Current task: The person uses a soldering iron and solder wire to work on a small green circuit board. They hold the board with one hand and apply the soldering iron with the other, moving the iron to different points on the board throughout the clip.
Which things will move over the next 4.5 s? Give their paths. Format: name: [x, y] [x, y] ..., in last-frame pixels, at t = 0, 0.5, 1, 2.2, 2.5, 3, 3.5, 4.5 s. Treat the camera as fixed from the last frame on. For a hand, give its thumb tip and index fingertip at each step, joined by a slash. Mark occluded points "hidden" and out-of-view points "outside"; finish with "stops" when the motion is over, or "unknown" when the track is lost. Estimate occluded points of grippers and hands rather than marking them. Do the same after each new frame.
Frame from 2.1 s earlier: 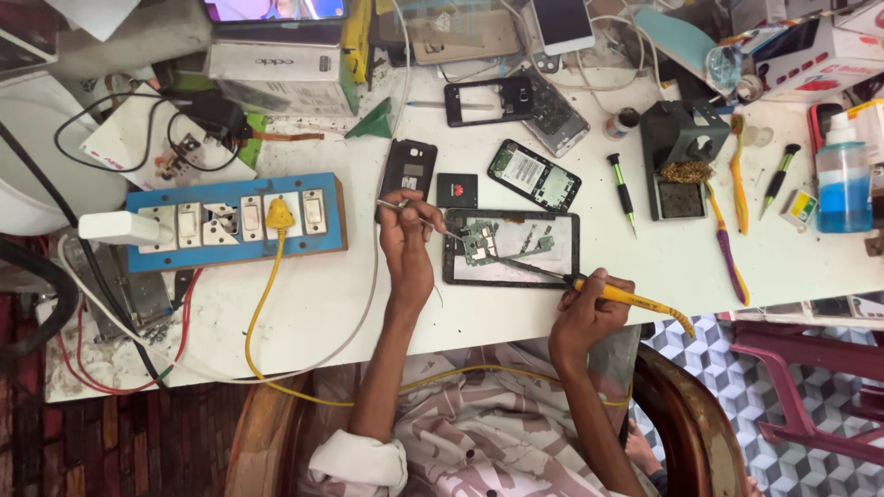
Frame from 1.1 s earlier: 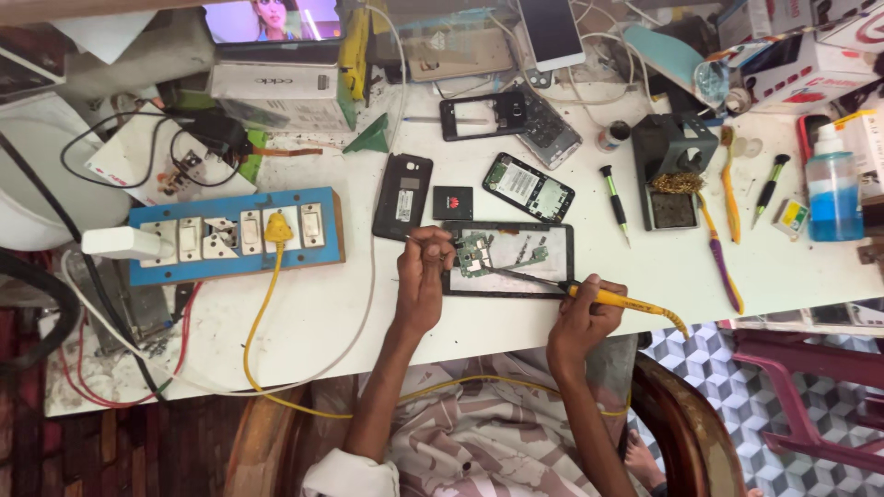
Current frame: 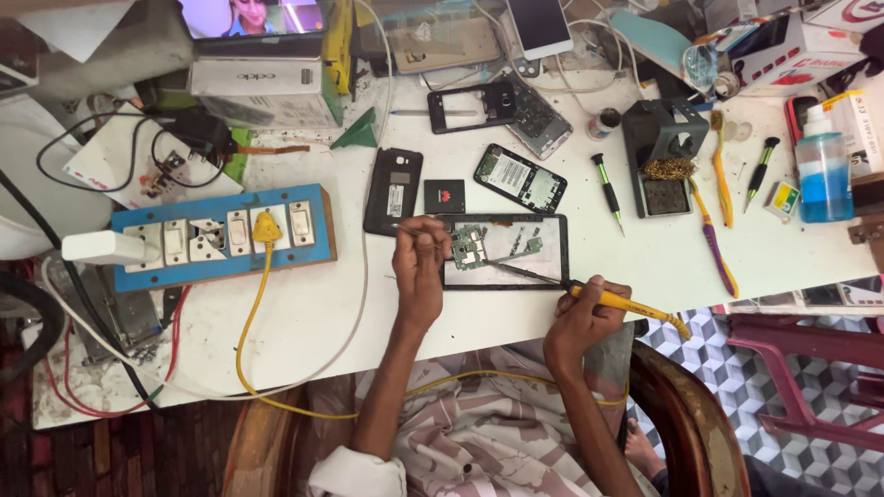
left hand: [423, 236]/[438, 229] [474, 269]/[452, 216] [471, 285]/[461, 237] [478, 274]/[472, 229] [480, 253]/[462, 221] [431, 234]/[428, 204] [437, 238]/[450, 225] [450, 240]/[460, 223]

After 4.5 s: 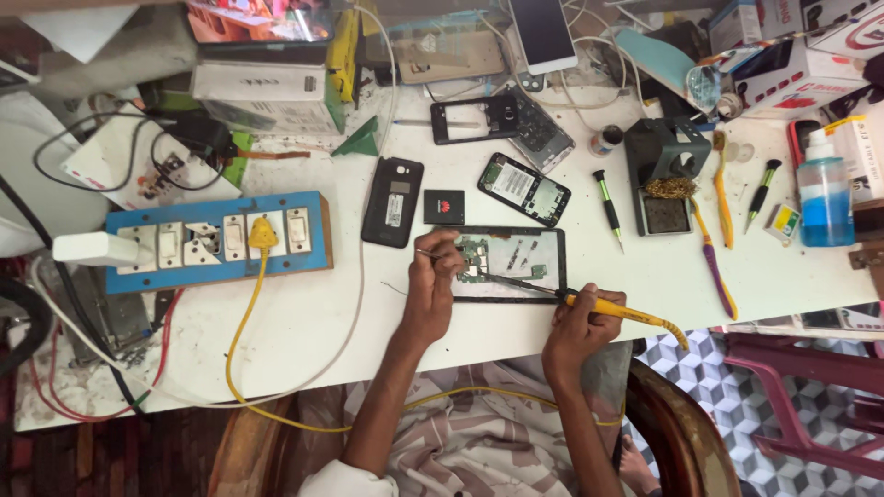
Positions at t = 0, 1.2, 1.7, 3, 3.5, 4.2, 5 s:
metal tweezers: [438, 255] [429, 265] [424, 265] [427, 262] [422, 261] stops
left hand: [448, 252]/[458, 235] [436, 270]/[427, 245] [436, 263]/[422, 246] stops

